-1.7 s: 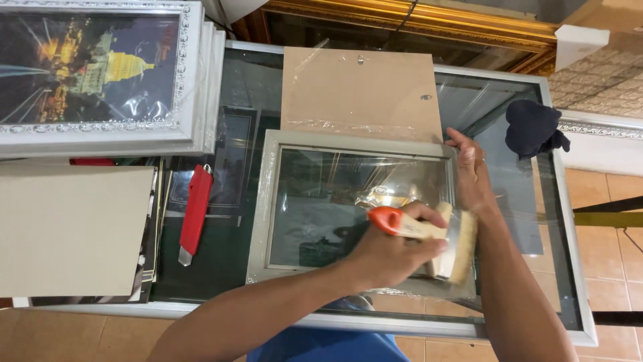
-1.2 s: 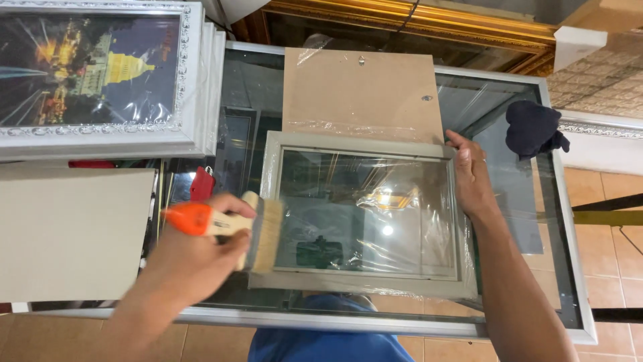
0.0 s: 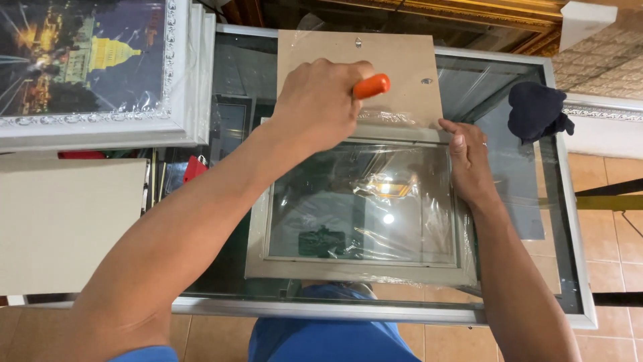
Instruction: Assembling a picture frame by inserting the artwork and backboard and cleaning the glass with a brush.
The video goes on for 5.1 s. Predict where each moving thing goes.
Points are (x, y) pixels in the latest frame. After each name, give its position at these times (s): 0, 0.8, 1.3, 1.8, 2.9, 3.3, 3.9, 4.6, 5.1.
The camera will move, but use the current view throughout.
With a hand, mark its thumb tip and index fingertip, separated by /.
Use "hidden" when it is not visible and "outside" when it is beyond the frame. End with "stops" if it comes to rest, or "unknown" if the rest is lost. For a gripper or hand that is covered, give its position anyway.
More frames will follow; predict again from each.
wide paintbrush with orange-tipped handle: (354, 94) (411, 224) (434, 229) (454, 209) (432, 304) (380, 155) (492, 153) (498, 200) (416, 228)
left hand: (356, 112)/(363, 105) (405, 235)/(407, 216) (426, 241)/(431, 223) (437, 215)/(457, 205) (281, 130)/(272, 120) (264, 122)/(263, 114) stops
right hand: (459, 133)/(438, 118) (463, 135)/(442, 118) (456, 139)/(443, 118) (491, 135)/(451, 120) (408, 288)/(392, 259) (367, 166)/(373, 129) (462, 152)/(473, 135) (470, 198)/(483, 167) (393, 229)/(396, 188)

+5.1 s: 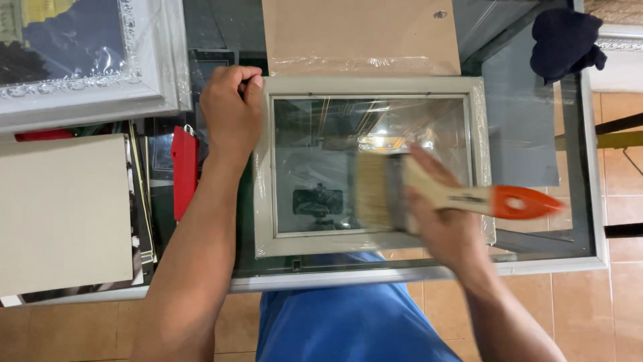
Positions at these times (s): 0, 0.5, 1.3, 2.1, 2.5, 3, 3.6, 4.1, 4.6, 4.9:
wide paintbrush with orange-tipped handle: (437, 195) (304, 260) (472, 116) (313, 120) (487, 198) (344, 139) (324, 94) (529, 97) (554, 241) (430, 119)
left hand: (257, 83)/(259, 77) (249, 80)/(250, 67) (255, 83)/(257, 76) (255, 81)/(259, 75) (265, 86)/(258, 77) (261, 83)/(258, 76) (259, 83)/(262, 77) (380, 73)/(372, 68) (401, 88)/(387, 70) (355, 84)/(343, 75)
right hand: (410, 197)/(413, 151) (314, 253)/(289, 235) (462, 121)/(463, 103) (296, 138)/(299, 101) (464, 206)/(465, 169) (332, 146)/(332, 112) (308, 104)/(318, 87) (499, 107)/(500, 81) (514, 254)/(487, 231) (422, 133)/(409, 111)

